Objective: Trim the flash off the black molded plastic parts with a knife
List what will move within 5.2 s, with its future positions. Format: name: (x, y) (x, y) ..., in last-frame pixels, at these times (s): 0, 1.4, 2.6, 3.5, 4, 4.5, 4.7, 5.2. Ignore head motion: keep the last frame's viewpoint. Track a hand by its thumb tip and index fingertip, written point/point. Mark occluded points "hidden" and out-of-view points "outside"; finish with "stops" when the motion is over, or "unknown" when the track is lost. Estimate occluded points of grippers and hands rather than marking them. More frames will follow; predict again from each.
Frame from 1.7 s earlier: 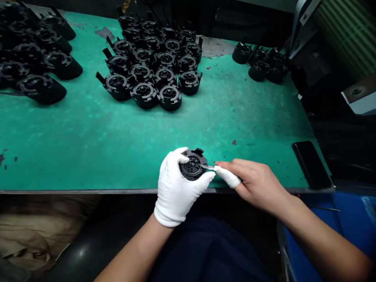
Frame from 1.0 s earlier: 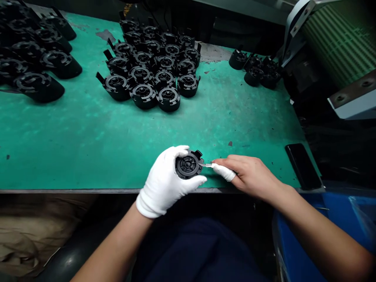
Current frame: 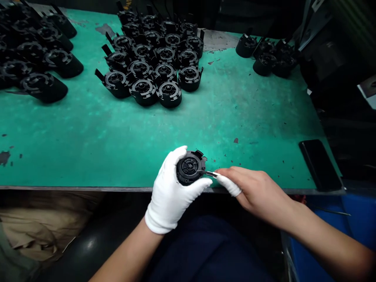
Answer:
black molded plastic part: (190, 168) (191, 169) (181, 162) (186, 162) stops
small trimming knife: (213, 174) (207, 177) (200, 164) (200, 159) (205, 157) (202, 169) (203, 169) (200, 167)
left hand: (208, 179)/(185, 150) (210, 181)/(191, 151) (192, 173)/(176, 140) (197, 167)/(176, 143) (198, 168)/(179, 143) (192, 174)/(185, 142) (192, 173)/(187, 141) (192, 175)/(191, 143)
right hand: (233, 182)/(216, 174) (228, 185)/(212, 181) (219, 167)/(204, 160) (214, 167)/(204, 157) (218, 165)/(208, 157) (225, 178)/(202, 169) (227, 176)/(204, 167) (225, 174)/(203, 169)

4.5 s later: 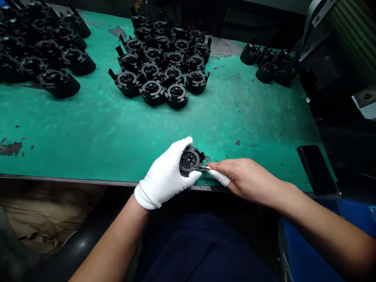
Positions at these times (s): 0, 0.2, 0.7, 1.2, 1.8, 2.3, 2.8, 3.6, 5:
black molded plastic part: (190, 161) (191, 161) (191, 161) (189, 162) (189, 163) (188, 161) (179, 158) (181, 156) (199, 186)
small trimming knife: (206, 168) (207, 168) (203, 166) (208, 174) (189, 201) (248, 181) (213, 159) (212, 135) (216, 190)
left hand: (197, 172)/(191, 141) (197, 171)/(193, 141) (196, 173)/(196, 142) (203, 173)/(183, 144) (204, 172)/(178, 144) (202, 171)/(180, 148) (176, 168)/(162, 137) (196, 165)/(179, 137) (200, 188)/(200, 178)
right hand: (228, 177)/(206, 168) (230, 176)/(207, 166) (227, 173)/(207, 168) (214, 182)/(206, 184) (187, 218)/(182, 219) (240, 189)/(227, 207) (222, 167)/(211, 160) (221, 143)/(211, 136) (220, 196)/(206, 193)

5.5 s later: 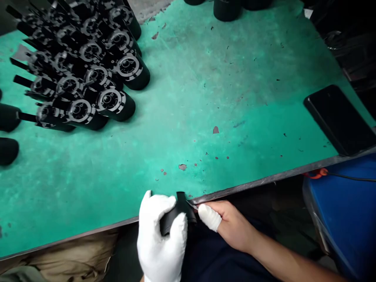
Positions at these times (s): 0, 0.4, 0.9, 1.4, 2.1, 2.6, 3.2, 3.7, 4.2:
black molded plastic part: (176, 215) (177, 215) (176, 215) outside (168, 222) (168, 222) (169, 222) (173, 225) (174, 226)
small trimming knife: (195, 207) (193, 203) (223, 212) (189, 213) (186, 212) (185, 208) (185, 208) (189, 207) (185, 207)
left hand: (177, 214)/(175, 205) (177, 215)/(174, 204) (177, 211)/(174, 204) outside/(126, 249) (181, 220)/(164, 215) (184, 218)/(170, 223) (184, 218)/(170, 225) (182, 224)/(175, 231) (182, 222)/(175, 233)
right hand: (201, 209)/(213, 225) (198, 205)/(215, 220) (200, 227)/(201, 220) (176, 260)/(164, 250) (192, 216)/(195, 233) (191, 210)/(201, 228) (192, 210)/(201, 229) (193, 212)/(193, 228) (191, 213)/(201, 226)

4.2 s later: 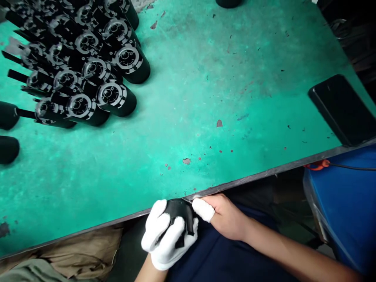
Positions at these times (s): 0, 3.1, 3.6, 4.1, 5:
black molded plastic part: (179, 219) hidden outside outside outside
black molded plastic part: hidden (171, 125) (180, 145) (187, 162) (196, 164)
small trimming knife: (190, 201) (191, 135) (209, 149) (225, 160) (248, 106)
right hand: (196, 206)/(207, 219) (190, 145)/(184, 146) unknown

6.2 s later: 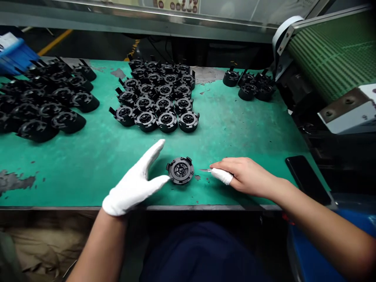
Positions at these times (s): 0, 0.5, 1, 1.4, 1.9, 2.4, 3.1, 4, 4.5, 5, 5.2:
black molded plastic part: (181, 171) (180, 171) (181, 180) (175, 186) (177, 185) (177, 184) (180, 185) stops
small trimming knife: (208, 170) (190, 161) (223, 131) (199, 176) (192, 185) (192, 187) (193, 187) (188, 187) (191, 176) (192, 178) (196, 181)
left hand: (171, 176)/(163, 143) (189, 176)/(174, 156) (179, 184)/(177, 157) (187, 197)/(168, 163) (193, 197)/(175, 166) (195, 199)/(175, 164) (196, 197)/(179, 165) (196, 197)/(175, 163) stops
right hand: (219, 176)/(208, 172) (201, 162)/(195, 160) (234, 139)/(224, 132) (214, 181)/(202, 172) (213, 191)/(197, 180) (214, 200)/(197, 183) (211, 204)/(199, 184) (204, 193)/(194, 187) (206, 186)/(197, 178) (208, 185)/(202, 180) (209, 192)/(203, 190)

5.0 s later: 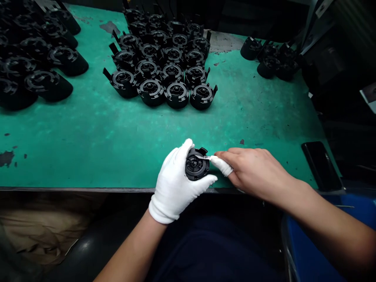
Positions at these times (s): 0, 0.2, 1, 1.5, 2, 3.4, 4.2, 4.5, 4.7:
black molded plastic part: (196, 164) (197, 165) (197, 164) (197, 164) (197, 164) (203, 161) stops
small trimming knife: (207, 158) (211, 161) (209, 167) (208, 169) (209, 157) (213, 139) (220, 166) (220, 166) (214, 170)
left hand: (215, 179)/(191, 141) (216, 180)/(191, 141) (217, 183)/(192, 141) (216, 182)/(193, 142) (217, 183)/(193, 142) (219, 199)/(190, 166) (219, 177)/(200, 145) stops
right hand: (226, 166)/(217, 161) (228, 173)/(219, 171) (232, 181)/(222, 180) (236, 180)/(226, 181) (229, 159)/(218, 158) (223, 156)/(212, 146) (239, 174)/(222, 169) (241, 180)/(222, 167) (235, 188)/(218, 184)

